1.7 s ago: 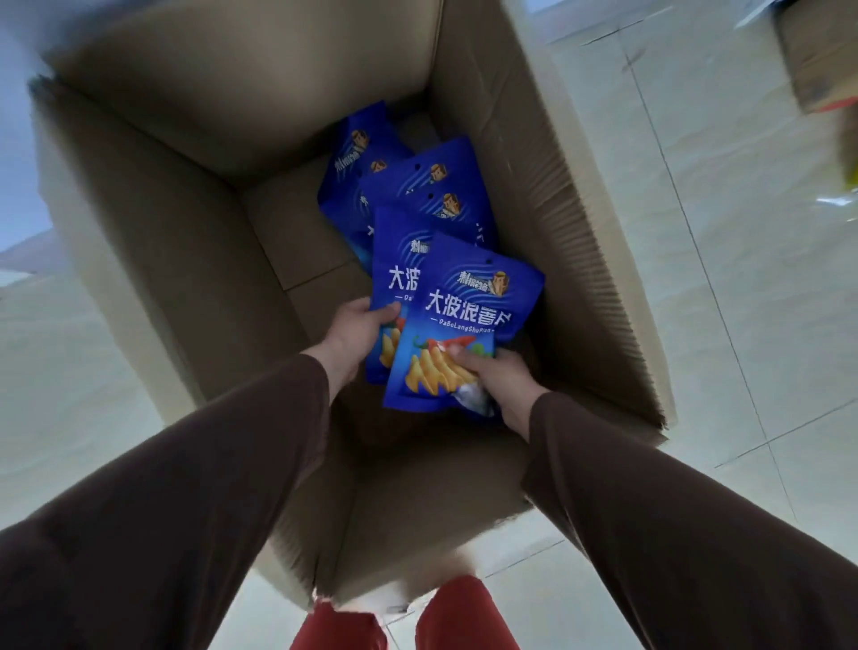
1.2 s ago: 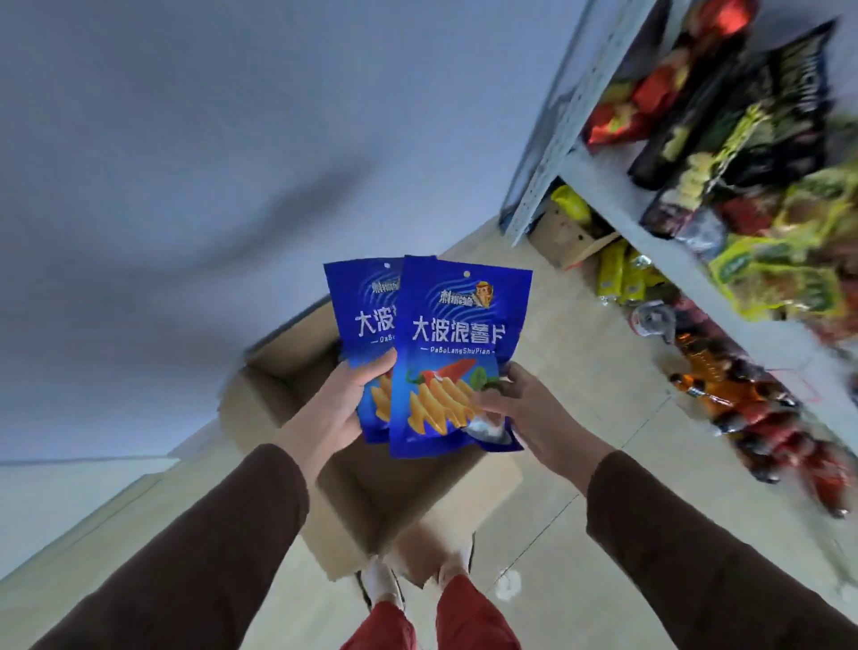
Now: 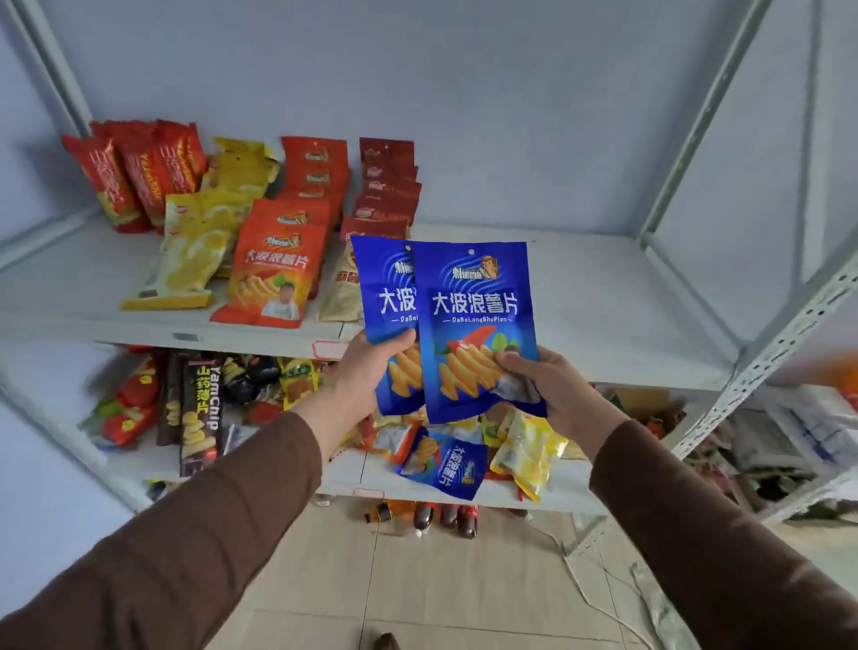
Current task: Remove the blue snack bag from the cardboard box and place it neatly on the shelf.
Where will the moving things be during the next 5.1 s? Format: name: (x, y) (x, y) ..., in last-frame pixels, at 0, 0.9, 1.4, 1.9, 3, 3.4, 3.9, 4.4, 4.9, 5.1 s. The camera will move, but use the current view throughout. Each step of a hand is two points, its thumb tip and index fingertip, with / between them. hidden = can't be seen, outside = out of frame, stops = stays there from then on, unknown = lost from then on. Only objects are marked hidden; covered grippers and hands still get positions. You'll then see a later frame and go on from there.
blue chip bag: (390, 322) (461, 193) (451, 197) (448, 186) (461, 160) stops
blue chip bag: (476, 330) (509, 233) (502, 241) (488, 233) (454, 231) (458, 220) (459, 204) stops
left hand: (416, 334)/(415, 326) (458, 196)/(458, 194) (445, 200)/(445, 203) (453, 199)/(439, 201) (447, 216)/(443, 199) (443, 224)/(439, 202) (406, 299)/(389, 269) outside/(10, 635) outside outside
right hand: (494, 353)/(495, 353) (524, 226)/(522, 228) (512, 228)/(512, 232) (500, 222)/(504, 222) (472, 217)/(486, 218) (472, 228)/(481, 212) (443, 296)/(436, 266) (148, 594)/(131, 535) outside outside

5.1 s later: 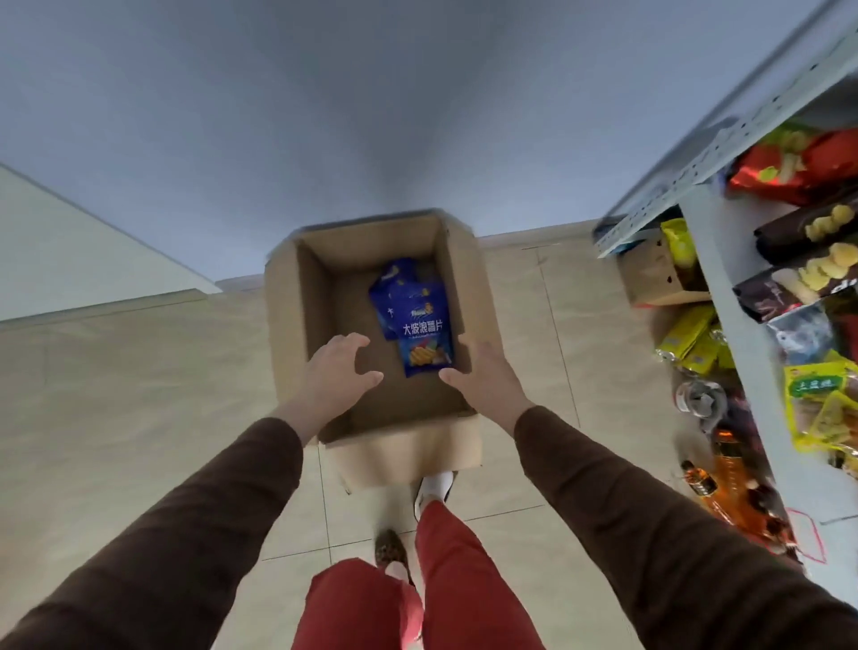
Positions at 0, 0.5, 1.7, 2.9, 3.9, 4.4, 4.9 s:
blue chip bag: (420, 292) (420, 292) (386, 255) hidden hidden hidden hidden
blue chip bag: (424, 336) (428, 342) (399, 343) outside outside outside outside
left hand: (381, 372)/(367, 340) (389, 335)/(378, 322) (379, 306)/(385, 309) unknown
right hand: (440, 367)/(459, 336) (427, 346)/(444, 343) (408, 325)/(408, 331) unknown

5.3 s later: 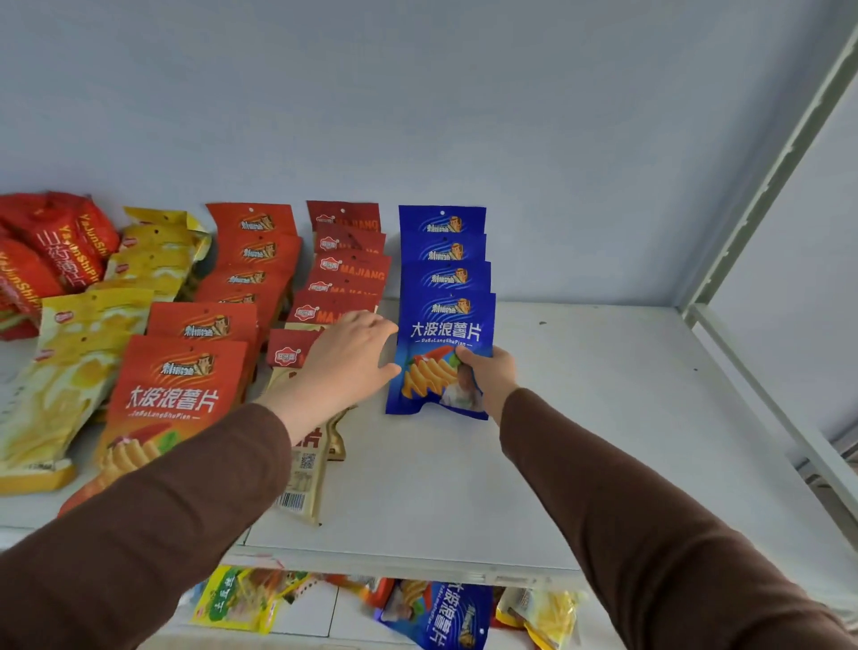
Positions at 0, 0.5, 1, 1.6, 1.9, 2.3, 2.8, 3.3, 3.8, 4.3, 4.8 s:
blue chip bag: (442, 352) (447, 354) (449, 339) (457, 296) stops
left hand: (402, 359)/(396, 319) (409, 367)/(402, 326) (376, 385)/(371, 336) outside outside unknown
right hand: (455, 344)/(465, 355) (464, 341)/(495, 342) (430, 388)/(451, 350) outside outside outside outside outside outside outside outside

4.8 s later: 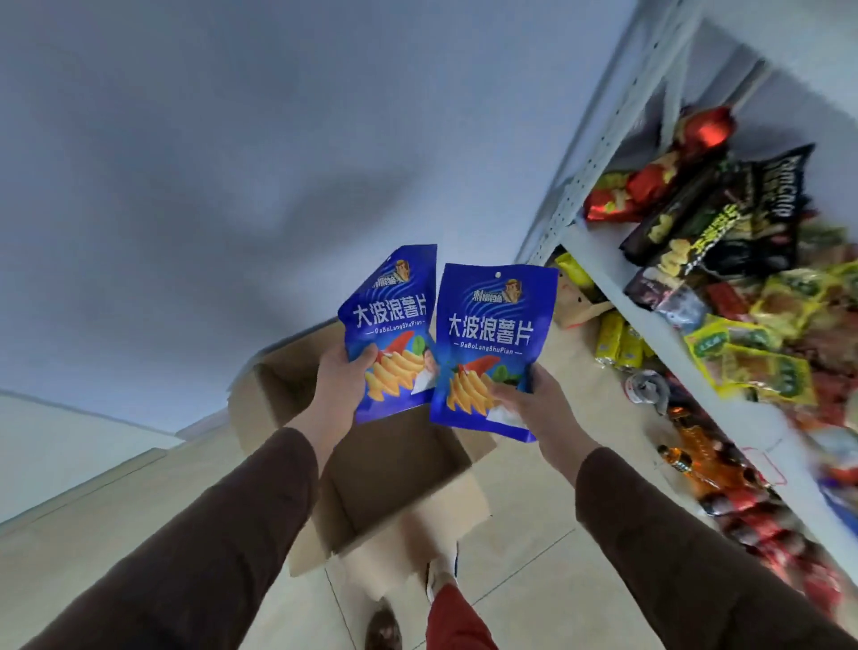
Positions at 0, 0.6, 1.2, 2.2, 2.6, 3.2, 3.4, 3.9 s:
blue chip bag: (391, 332) outside hidden hidden hidden hidden hidden hidden
blue chip bag: (491, 348) outside hidden outside outside outside outside outside
left hand: (376, 345)/(373, 342) outside outside outside outside outside outside outside
right hand: (483, 388)/(495, 366) outside outside outside outside outside outside outside

